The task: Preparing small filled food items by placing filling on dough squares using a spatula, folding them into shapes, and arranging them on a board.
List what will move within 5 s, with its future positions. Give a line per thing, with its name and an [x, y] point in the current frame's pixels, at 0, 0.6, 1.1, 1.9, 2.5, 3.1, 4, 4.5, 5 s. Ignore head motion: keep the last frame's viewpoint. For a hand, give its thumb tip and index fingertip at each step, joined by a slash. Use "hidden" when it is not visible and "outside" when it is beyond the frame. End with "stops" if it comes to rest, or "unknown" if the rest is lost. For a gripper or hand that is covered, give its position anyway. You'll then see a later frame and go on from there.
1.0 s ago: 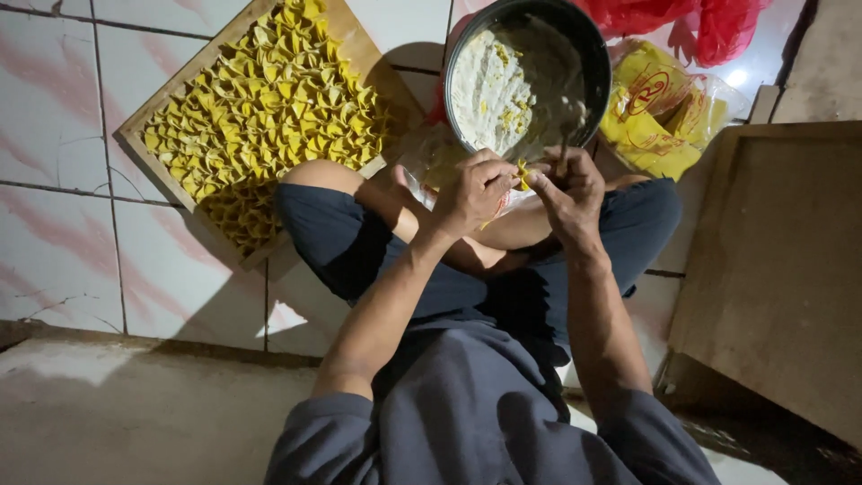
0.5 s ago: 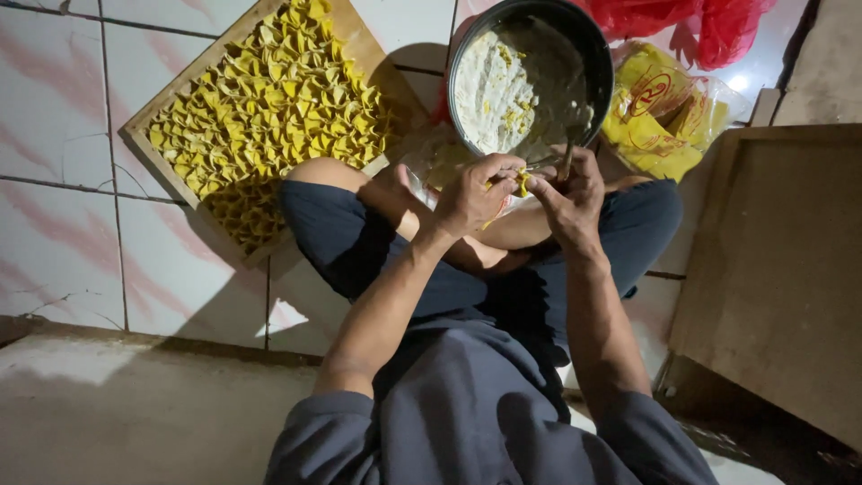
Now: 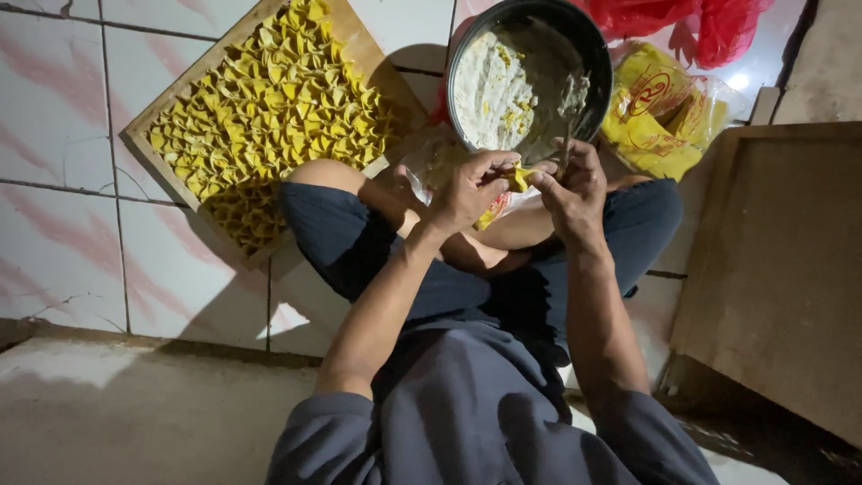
small metal spatula: [568, 124] [562, 120] [568, 112] [568, 111] [565, 120] [562, 109] [587, 118] [583, 122] [579, 115]
folded yellow dumpling: [519, 178] [516, 179] [468, 145] outside hidden hidden hidden hidden hidden
left hand: [511, 180]/[522, 155] [503, 188]/[516, 181] [461, 153]/[467, 147] outside [324, 4]/outside [350, 30]/[364, 21] [490, 217]/[482, 202] [488, 222]/[469, 202] [460, 159]/[462, 163]
right hand: [534, 173]/[558, 137] [535, 171]/[557, 141] [538, 157]/[556, 134] [539, 144]/[555, 127] [538, 146]/[553, 130] [541, 138]/[549, 128] [563, 149]/[567, 137] stops

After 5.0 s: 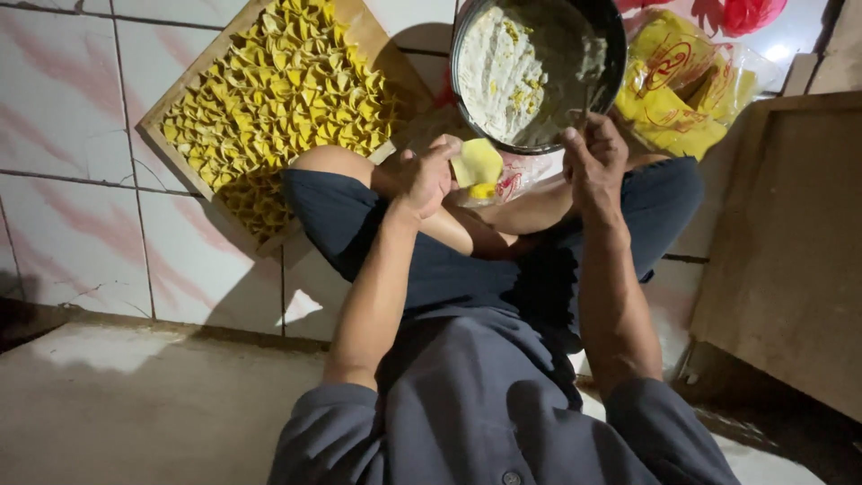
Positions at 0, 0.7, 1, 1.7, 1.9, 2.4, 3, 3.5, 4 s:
small metal spatula: [589, 94] [537, 121] [524, 119] [539, 118] [530, 117] [553, 126] [525, 147] [568, 113] [603, 99]
yellow dough square: [477, 163] [458, 118] [449, 109] [467, 102] [491, 104] [485, 93] [492, 112] [507, 132] [528, 139]
left hand: [465, 145]/[467, 148] [441, 97]/[450, 94] [432, 83]/[442, 81] [445, 81]/[449, 81] [465, 80]/[477, 82] [452, 77]/[462, 78] [456, 87]/[463, 86] [493, 114]/[494, 113] [507, 172]/[508, 132]
right hand: [571, 131]/[571, 118] [559, 125]/[557, 126] [556, 142]/[562, 143] [554, 138]/[545, 127] [531, 151]/[534, 126] [561, 155]/[558, 134] [553, 177]/[538, 161] [537, 149]/[546, 132] [557, 144]/[577, 139]

